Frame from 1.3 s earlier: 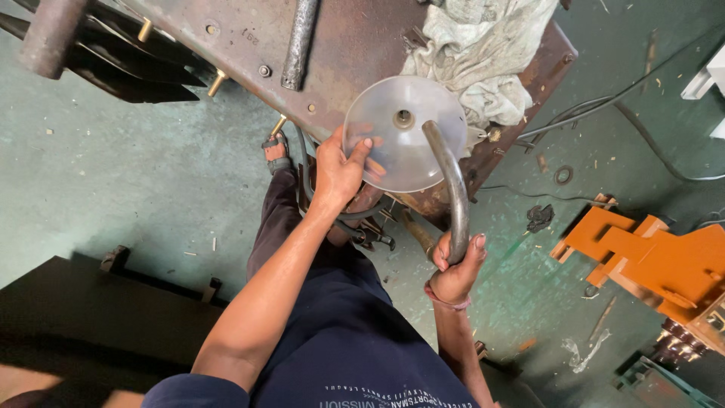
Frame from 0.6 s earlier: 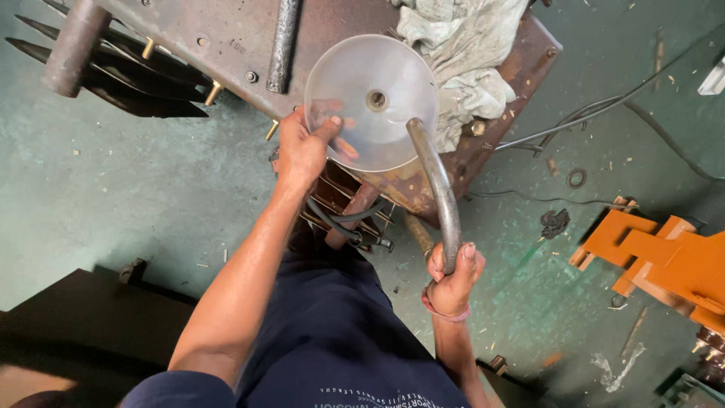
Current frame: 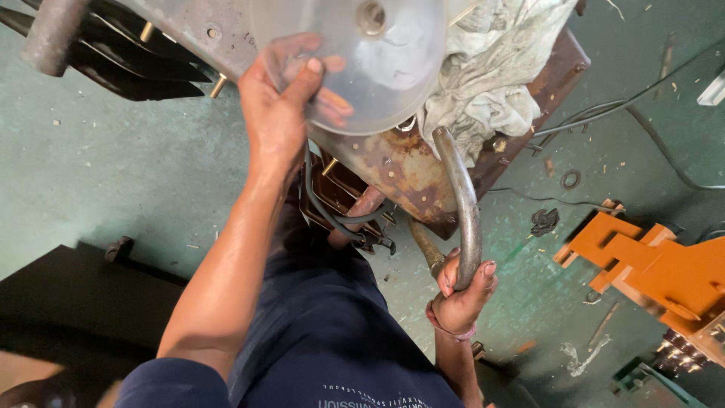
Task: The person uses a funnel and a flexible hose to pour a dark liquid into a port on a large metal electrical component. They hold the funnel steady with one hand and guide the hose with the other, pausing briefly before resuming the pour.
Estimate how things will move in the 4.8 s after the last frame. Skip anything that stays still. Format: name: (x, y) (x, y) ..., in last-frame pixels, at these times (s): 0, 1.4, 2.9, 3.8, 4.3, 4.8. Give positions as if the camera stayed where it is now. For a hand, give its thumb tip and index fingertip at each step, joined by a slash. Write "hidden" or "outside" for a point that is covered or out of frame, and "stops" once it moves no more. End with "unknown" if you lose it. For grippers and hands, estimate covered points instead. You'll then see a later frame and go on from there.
translucent plastic funnel: (353, 40) (435, 197) (333, 245) (342, 216) (347, 217) (339, 182)
grey flexible hose: (467, 206) (479, 186) (469, 162) (479, 166) (488, 154) (460, 165)
left hand: (314, 63)/(314, 41) (436, 161)/(445, 143) (312, 217)/(313, 211) (320, 194)/(318, 186) (325, 194)/(321, 185) (333, 166)/(332, 151)
right hand: (497, 267)/(454, 279) (512, 259)/(468, 271) (495, 198)/(457, 216) (507, 214)/(464, 234) (517, 198)/(476, 219) (483, 213)/(448, 231)

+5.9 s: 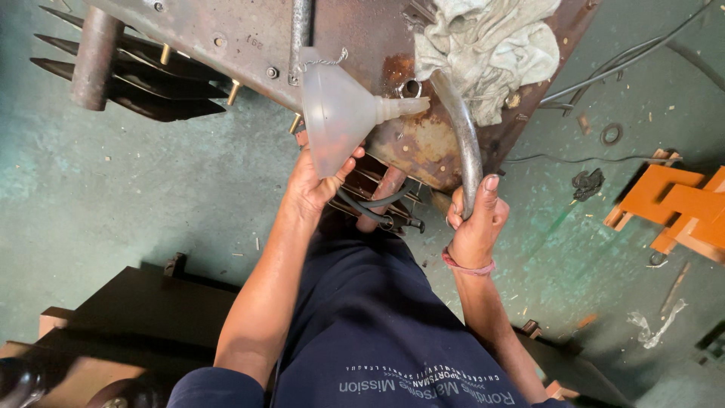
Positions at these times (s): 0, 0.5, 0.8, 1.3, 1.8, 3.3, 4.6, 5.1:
translucent plastic funnel: (340, 112) (347, 109) (363, 153) (375, 184) (362, 192) (370, 81) (401, 101) (405, 93)
grey flexible hose: (467, 141) (477, 145) (489, 153) (501, 155) (466, 159) (490, 165) (470, 173) (452, 167)
left hand: (339, 127)/(352, 123) (348, 141)/(357, 129) (349, 157)/(343, 140) (353, 177)/(350, 164) (333, 181)/(331, 169) (353, 94)/(343, 81) (394, 145)/(403, 97) (396, 127)/(407, 88)
right hand: (497, 183)/(459, 207) (512, 193)/(472, 217) (523, 213)/(482, 230) (530, 218)/(491, 236) (495, 215)/(460, 238) (517, 236)/(471, 245) (499, 234)/(461, 252) (485, 218)/(449, 237)

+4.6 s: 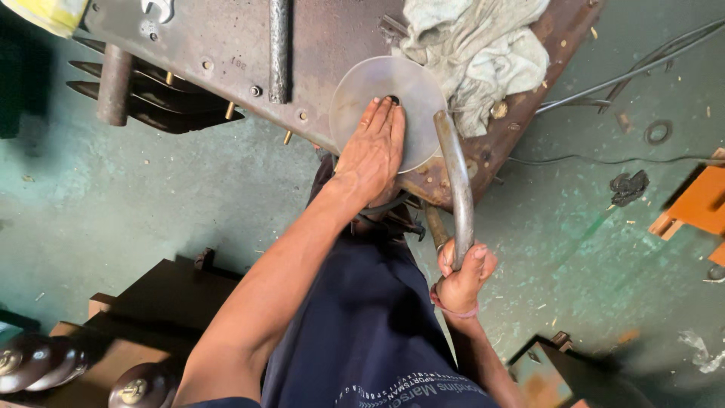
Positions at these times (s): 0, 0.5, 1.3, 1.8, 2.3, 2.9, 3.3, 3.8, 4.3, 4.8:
grey flexible hose: (460, 185) (440, 179) (472, 181) (463, 169) (445, 167) (393, 174) (383, 172) (387, 157) (373, 150) (370, 148)
left hand: (387, 155)/(394, 106) (389, 136)/(399, 97) (488, 207)/(488, 197) (478, 160)/(466, 152) (443, 150)/(448, 143) (425, 37)/(451, 28) unknown
right hand: (485, 250)/(450, 265) (471, 233)/(438, 249) (462, 267)/(470, 224) (482, 215)/(464, 232) (455, 202)/(442, 224) (394, 213)/(401, 219) (384, 207)/(391, 216) (387, 187)/(388, 196) (377, 182)/(387, 204) (371, 180)/(385, 205)

